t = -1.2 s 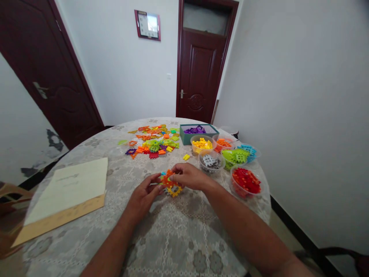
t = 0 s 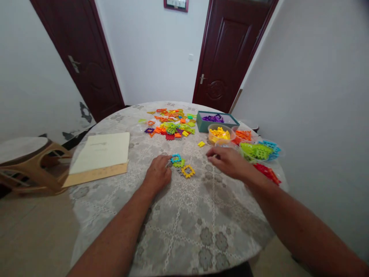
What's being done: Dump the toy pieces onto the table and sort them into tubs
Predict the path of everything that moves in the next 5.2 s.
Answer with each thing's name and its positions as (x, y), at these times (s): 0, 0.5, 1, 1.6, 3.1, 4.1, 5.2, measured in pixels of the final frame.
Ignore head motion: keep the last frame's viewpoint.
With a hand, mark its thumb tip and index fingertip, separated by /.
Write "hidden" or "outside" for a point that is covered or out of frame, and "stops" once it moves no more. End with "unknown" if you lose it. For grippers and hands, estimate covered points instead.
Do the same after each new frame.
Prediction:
yellow square frame piece: (188, 171) (186, 170) (188, 170) (214, 140) hidden hidden hidden
blue square frame piece: (176, 158) (176, 158) (177, 164) (178, 166) (177, 165) (174, 163) (169, 163)
left hand: (167, 169)/(173, 158) (176, 174)/(179, 162) (177, 175)/(177, 164) (179, 175)/(177, 168) (171, 174)/(175, 168) (171, 170)/(172, 168) (174, 168)/(171, 166)
right hand: (210, 159)/(206, 158) (188, 175)/(186, 170) (190, 174)/(186, 173) (213, 143)/(210, 143) (196, 149)/(196, 147) (177, 175)/(175, 166) (181, 165)/(182, 171)

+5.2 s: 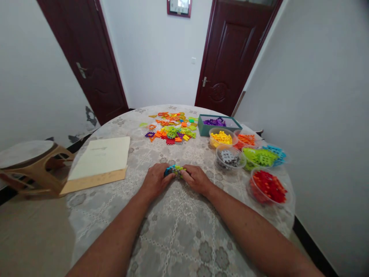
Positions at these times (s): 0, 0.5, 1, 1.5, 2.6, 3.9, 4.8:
lime green lattice piece: (179, 169) (185, 162) (264, 147) hidden hidden hidden hidden
blue square frame piece: (170, 169) (168, 168) (170, 167) (171, 168) (177, 176) (190, 174) (276, 147)
gray square piece: (178, 175) (176, 170) (177, 170) (179, 171) (189, 177) hidden hidden
left hand: (174, 175)/(171, 172) (173, 171)/(168, 174) (175, 171)/(169, 174) (176, 172)/(171, 173) (182, 177)/(178, 182) (184, 179)/(184, 168) (182, 180)/(183, 174)
right hand: (182, 172)/(183, 178) (187, 164)/(189, 167) (269, 147)/(264, 144) (268, 157)/(260, 156) (194, 174)/(191, 172) (197, 176)/(195, 175) (284, 146)/(279, 144)

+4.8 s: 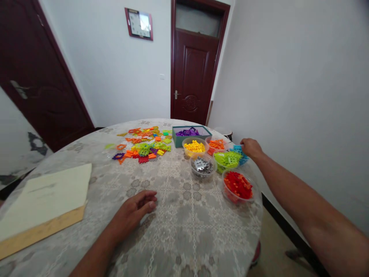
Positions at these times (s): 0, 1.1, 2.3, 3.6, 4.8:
bunch of mixed toy pieces: (144, 152) (143, 153) (145, 174) (152, 192) (154, 193)
left hand: (154, 204)/(156, 196) (132, 196)/(132, 186) (128, 194)/(118, 182) (143, 193)/(123, 181) (147, 197)/(136, 184)
right hand: (243, 146)/(240, 145) (142, 145)/(149, 141) (131, 176)/(134, 170) (126, 183)/(125, 184) unknown

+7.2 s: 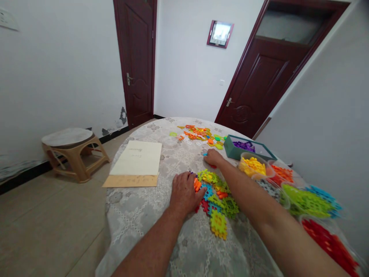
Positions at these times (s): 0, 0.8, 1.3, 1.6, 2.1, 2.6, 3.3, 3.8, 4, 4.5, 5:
bunch of mixed toy pieces: (212, 194) (214, 196) (215, 198) (220, 200) (222, 198) (225, 199) (222, 193) stops
blue square frame piece: (206, 155) (215, 170) stops
bunch of lime green lattice pieces: (219, 224) (219, 224) (219, 224) (219, 229) (219, 210) (216, 207) (223, 213) (208, 201) (212, 205) (214, 206) (222, 210)
left hand: (203, 188)/(197, 176) (205, 188)/(199, 178) (205, 190)/(200, 180) (216, 222)/(208, 185) (219, 221)/(212, 197) (218, 216)/(210, 195) (228, 226)/(220, 209) (212, 203)/(210, 197) (216, 207)/(212, 200) (216, 205)/(214, 201) (227, 227)/(226, 209)
right hand: (205, 157)/(208, 154) (232, 206)/(230, 193) (241, 203)/(234, 191) (234, 216)/(231, 201) (240, 209)/(234, 198) (246, 198)/(239, 197) (230, 212)/(233, 222) (245, 207)/(239, 200) (241, 209)/(236, 199) (247, 207)/(244, 205) (232, 210)/(232, 219)

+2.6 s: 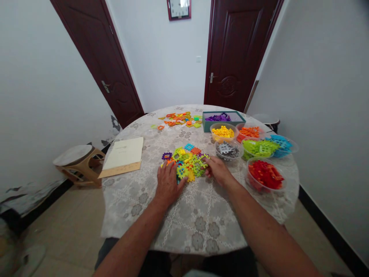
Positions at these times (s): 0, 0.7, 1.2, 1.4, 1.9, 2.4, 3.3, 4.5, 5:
bunch of lime green lattice pieces: (183, 172) (185, 174) (173, 169) (177, 172) (177, 172) (182, 173) (176, 168) (181, 172) (248, 134)
left hand: (184, 178)/(178, 166) (188, 182)/(184, 173) (174, 169)/(175, 167) (177, 171)/(178, 169) (176, 170)/(178, 168) (182, 181)/(184, 171) (175, 175)/(174, 167) (182, 176)/(180, 167) (177, 171)/(175, 167)
right hand: (204, 160)/(202, 161) (188, 172)/(192, 178) (208, 167)/(204, 163) (206, 169)/(204, 163) (208, 166)/(207, 166) (189, 170)/(191, 177) (200, 175)/(202, 173) (184, 175)/(185, 168) (252, 136)/(253, 134)

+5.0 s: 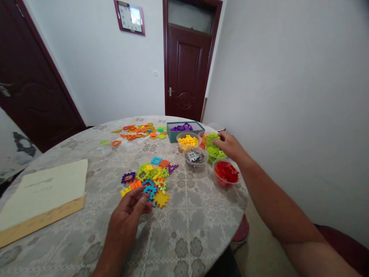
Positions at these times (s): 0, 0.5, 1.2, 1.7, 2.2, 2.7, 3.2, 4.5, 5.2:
bunch of lime green lattice pieces: (211, 142) (217, 151) stops
solid yellow square piece: (161, 199) (161, 199) (161, 199) (159, 198) (158, 194) (163, 186) (163, 182) (131, 191) (130, 189)
purple triangle piece: (172, 168) (172, 168) (172, 168) (172, 168) (172, 168) (172, 168) (172, 168) (172, 170) (176, 179)
left hand: (147, 196)/(143, 190) (140, 194)/(138, 192) (138, 199)/(137, 192) (142, 208)/(142, 195) (147, 205)/(140, 194) (147, 203)/(144, 190) (148, 205)/(148, 191) (131, 192)/(131, 191) (131, 194)/(131, 188)
right hand: (214, 142)/(215, 141) (219, 146)/(220, 147) (175, 189)/(169, 179) (159, 207)/(152, 195) (159, 204)/(152, 193) (165, 188)/(159, 181) (165, 183)/(162, 178) (178, 176)/(170, 168) (175, 180)/(177, 178)

